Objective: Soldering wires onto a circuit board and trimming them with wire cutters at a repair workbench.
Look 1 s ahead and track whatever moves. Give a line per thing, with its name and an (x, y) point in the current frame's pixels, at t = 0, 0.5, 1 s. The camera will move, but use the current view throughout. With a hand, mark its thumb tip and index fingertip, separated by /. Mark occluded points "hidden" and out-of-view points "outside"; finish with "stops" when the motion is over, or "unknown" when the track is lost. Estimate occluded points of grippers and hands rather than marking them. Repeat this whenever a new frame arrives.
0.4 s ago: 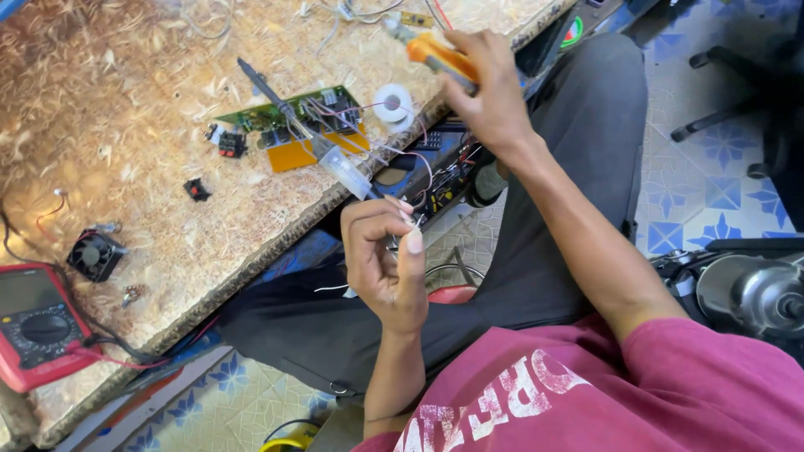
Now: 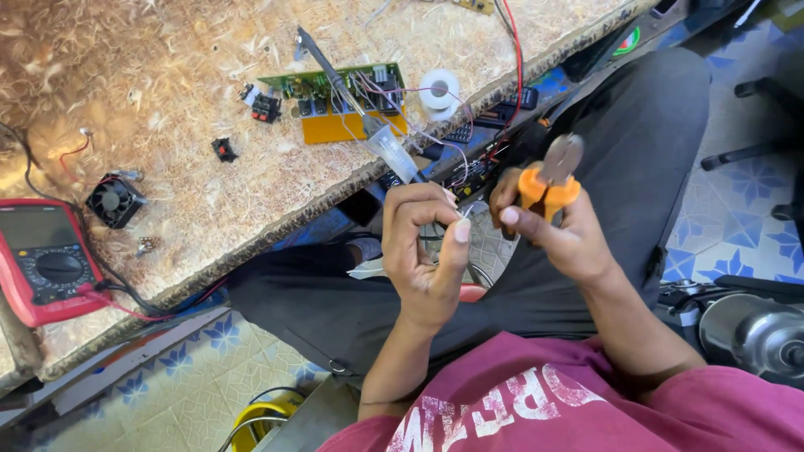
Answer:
orange-handled wire cutters: (550, 186) (490, 227) (506, 190)
soldering iron with translucent handle: (382, 139) (367, 143) (350, 146)
left hand: (460, 219)/(457, 221) (447, 217)/(447, 219) (433, 221)/(435, 223)
right hand: (492, 215)/(491, 196) (468, 242)/(466, 219) (481, 211)/(486, 183)

